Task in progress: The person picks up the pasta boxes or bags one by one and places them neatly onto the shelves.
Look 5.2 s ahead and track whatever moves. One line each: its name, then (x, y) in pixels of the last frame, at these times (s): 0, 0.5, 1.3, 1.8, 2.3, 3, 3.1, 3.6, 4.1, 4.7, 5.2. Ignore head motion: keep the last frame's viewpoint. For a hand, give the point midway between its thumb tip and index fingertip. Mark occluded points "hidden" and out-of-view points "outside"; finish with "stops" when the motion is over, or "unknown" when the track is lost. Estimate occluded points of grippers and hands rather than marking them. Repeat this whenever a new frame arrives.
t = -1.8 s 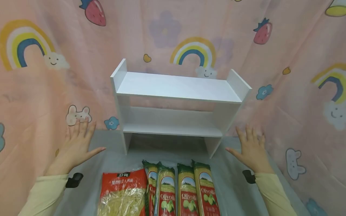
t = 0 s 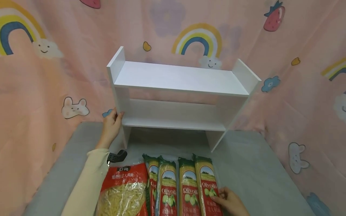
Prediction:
Olivoilà spaghetti pack: (209, 190) (208, 190) (209, 189) (206, 189) (205, 185) (202, 174) (201, 172) (198, 164) (195, 158) (192, 147) (191, 121)
right hand: (218, 194) (216, 197) (222, 196) (216, 196) (212, 191) (209, 177) (208, 173) (205, 165) (202, 158) (201, 146) (200, 123)

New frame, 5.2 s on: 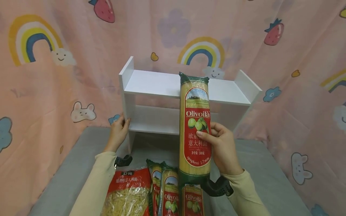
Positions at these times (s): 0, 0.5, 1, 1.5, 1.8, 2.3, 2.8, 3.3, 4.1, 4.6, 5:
Olivoilà spaghetti pack: (195, 127) (190, 103) (174, 86) (165, 82) (162, 86) (163, 87) (156, 85) (148, 82) stops
right hand: (204, 128) (200, 103) (182, 83) (174, 77) (174, 82) (181, 99) (170, 99) (162, 97) (180, 115) (190, 140) (194, 157)

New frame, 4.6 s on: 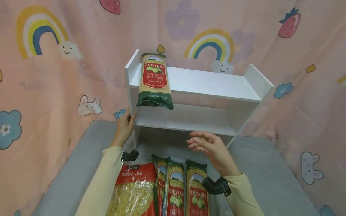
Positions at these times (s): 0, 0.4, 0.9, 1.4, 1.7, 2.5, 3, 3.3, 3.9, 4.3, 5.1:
right hand: (196, 137) (200, 154) (206, 174) (210, 193) (209, 198) (212, 198) (211, 202) (209, 206) (205, 205) (201, 205) (201, 206)

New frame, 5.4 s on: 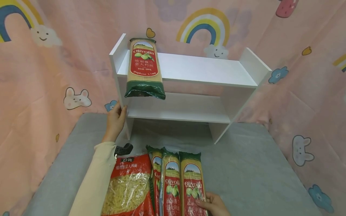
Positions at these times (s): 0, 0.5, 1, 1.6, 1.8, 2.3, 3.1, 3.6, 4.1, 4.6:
Olivoilà spaghetti pack: (192, 189) (192, 189) (194, 185) (197, 181) (200, 178) (202, 169) (200, 159) (197, 152) (198, 146) (198, 137)

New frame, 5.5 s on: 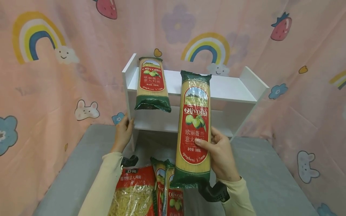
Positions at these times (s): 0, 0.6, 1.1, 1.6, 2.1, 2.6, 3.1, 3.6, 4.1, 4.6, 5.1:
Olivoilà spaghetti pack: (194, 127) (192, 117) (190, 98) (186, 86) (186, 88) (186, 89) (182, 85) stops
right hand: (202, 130) (199, 120) (197, 98) (192, 84) (198, 90) (202, 101) (198, 96) (200, 100) (205, 116) (199, 139) (194, 170)

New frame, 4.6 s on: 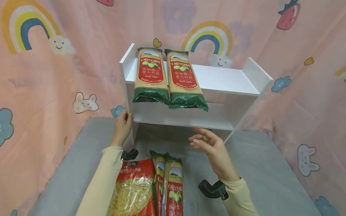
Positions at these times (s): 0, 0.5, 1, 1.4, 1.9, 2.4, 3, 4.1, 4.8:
right hand: (199, 134) (194, 164) (193, 179) (190, 190) (189, 193) (186, 195) (185, 196) (181, 193) (182, 197)

